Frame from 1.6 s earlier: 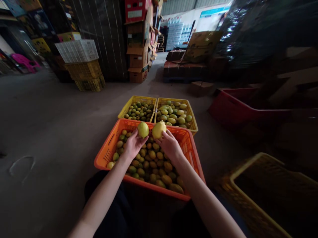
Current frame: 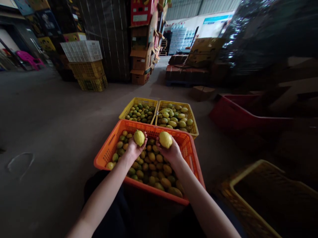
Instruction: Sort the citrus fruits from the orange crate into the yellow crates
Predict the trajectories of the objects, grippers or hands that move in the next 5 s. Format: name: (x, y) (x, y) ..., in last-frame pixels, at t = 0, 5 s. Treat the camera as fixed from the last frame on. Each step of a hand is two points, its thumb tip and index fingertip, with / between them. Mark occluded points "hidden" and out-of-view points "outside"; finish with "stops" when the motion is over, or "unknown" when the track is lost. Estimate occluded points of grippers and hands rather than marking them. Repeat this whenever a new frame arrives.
left hand: (138, 134)/(142, 131) (146, 141)/(150, 142)

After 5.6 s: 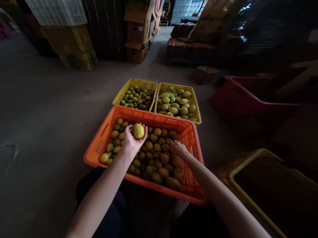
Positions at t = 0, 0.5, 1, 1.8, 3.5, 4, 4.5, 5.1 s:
small yellow lemon: (138, 131) (120, 120) (125, 121) (155, 132) (154, 136) (153, 134) (157, 134) (155, 127)
large oblong greenish-yellow lemon: hidden hidden hidden (176, 136) (169, 140) (172, 135) stops
left hand: (134, 124)/(137, 122) (116, 116)/(119, 114) (120, 119)/(127, 120) (160, 142)/(152, 126) (151, 130)/(157, 135) (159, 141)/(153, 128) (161, 145)/(155, 127) (148, 132)/(147, 122)
right hand: (171, 147)/(169, 144) (164, 150)/(165, 145) unknown

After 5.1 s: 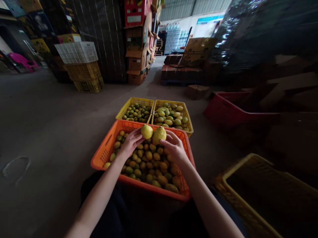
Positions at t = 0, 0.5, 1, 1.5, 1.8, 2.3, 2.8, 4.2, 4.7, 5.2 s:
left hand: (142, 135)/(141, 129) (147, 137)/(146, 131) (146, 136)/(145, 133) (142, 134)/(144, 133) (142, 133)/(144, 132) (145, 136)/(146, 133) (143, 135)/(144, 131) (149, 136)/(150, 136) (146, 133)/(148, 134) (148, 136)/(149, 136)
right hand: (161, 140)/(162, 132) (158, 140)/(157, 134) (163, 137)/(163, 135) (163, 136)/(159, 135) (161, 136)/(157, 137) (158, 138)/(157, 137) (163, 137)/(161, 131) (158, 139)/(155, 136) (161, 137)/(159, 136) (163, 137)/(160, 137)

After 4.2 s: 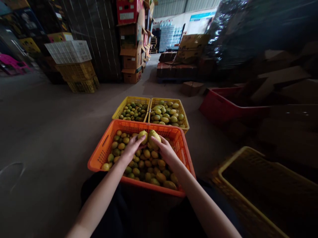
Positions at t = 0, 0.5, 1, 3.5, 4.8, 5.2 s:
small yellow lemon: (143, 137) (144, 134) (142, 136) (149, 139) (146, 131) (144, 131)
large oblong greenish-yellow lemon: (155, 139) (155, 136) (153, 137) (160, 140) (160, 133) (161, 134)
left hand: (144, 135)/(146, 134) (142, 132)/(144, 132) (144, 135)/(145, 134) (144, 134)/(153, 144) (147, 136)/(143, 131) (139, 131)/(143, 131)
right hand: (153, 137)/(150, 134) (157, 136)/(154, 134) (158, 135)/(155, 135) (161, 133)/(155, 138) (161, 137)/(164, 131) (166, 133)/(161, 131)

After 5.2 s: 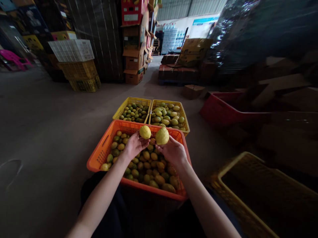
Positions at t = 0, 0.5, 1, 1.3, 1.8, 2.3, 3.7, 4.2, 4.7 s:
small yellow lemon: (145, 132) (142, 142) (138, 143) (134, 142) (135, 143) (133, 140) (136, 140) hidden hidden
large oblong greenish-yellow lemon: (162, 136) (167, 141) (161, 144) (164, 145) (161, 148) (159, 145) (159, 144) (146, 142) (145, 139)
left hand: (140, 132)/(145, 132) (141, 134)/(147, 139) (137, 136)/(141, 138) (134, 136)/(138, 138) (131, 137)/(135, 136) (129, 136)/(132, 133) (132, 134)/(137, 132) (141, 137)/(145, 134) (140, 136)/(145, 132)
right hand: (167, 136)/(162, 133) (169, 134)/(165, 135) (161, 138)/(160, 138) (165, 140)/(162, 139) (163, 143)/(159, 141) (162, 141)/(158, 139) (163, 138)/(161, 136) (142, 145)/(147, 136) (143, 142)/(146, 135)

